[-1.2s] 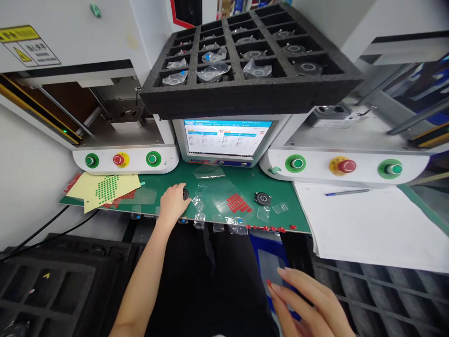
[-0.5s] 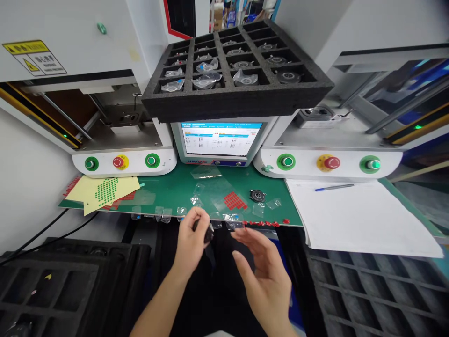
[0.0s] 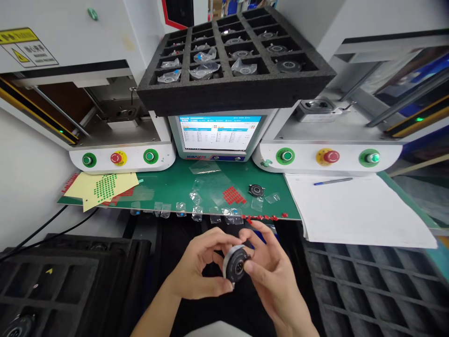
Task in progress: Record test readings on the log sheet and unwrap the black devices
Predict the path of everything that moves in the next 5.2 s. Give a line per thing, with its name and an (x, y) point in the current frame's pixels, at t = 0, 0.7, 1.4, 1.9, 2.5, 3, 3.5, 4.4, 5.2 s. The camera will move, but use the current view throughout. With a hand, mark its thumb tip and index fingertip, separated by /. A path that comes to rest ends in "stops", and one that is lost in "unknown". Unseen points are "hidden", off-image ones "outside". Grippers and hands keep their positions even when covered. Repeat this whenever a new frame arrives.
round black device with silver rim: (236, 264) (222, 274) (240, 267) (225, 272) (229, 284) (229, 282) (236, 284) (227, 253) (245, 279)
small red sticker: hidden hidden (248, 235) (249, 245) hidden hidden (239, 291) (227, 244) hidden
left hand: (239, 296)/(243, 245) (223, 320)/(234, 267) (240, 295)/(238, 250) (237, 309)/(227, 249) (239, 307)/(233, 263) (236, 299)/(233, 264) (238, 296)/(244, 264) (232, 243)/(230, 261) (249, 287)/(261, 279)
right hand: (244, 261)/(251, 225) (244, 275)/(252, 250) (249, 267)/(248, 236) (248, 258)/(247, 250) (232, 294)/(237, 298) (232, 287)/(239, 296) (242, 292)/(236, 262) (246, 262)/(248, 261) (250, 276)/(237, 260)

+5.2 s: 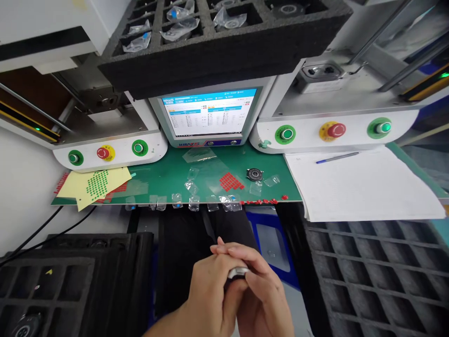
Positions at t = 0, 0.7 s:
round black device with silver rim: (239, 274) (251, 278)
left hand: (243, 283)/(256, 272) (256, 287)/(262, 277)
right hand: (245, 270)/(230, 255) (261, 267)/(243, 260)

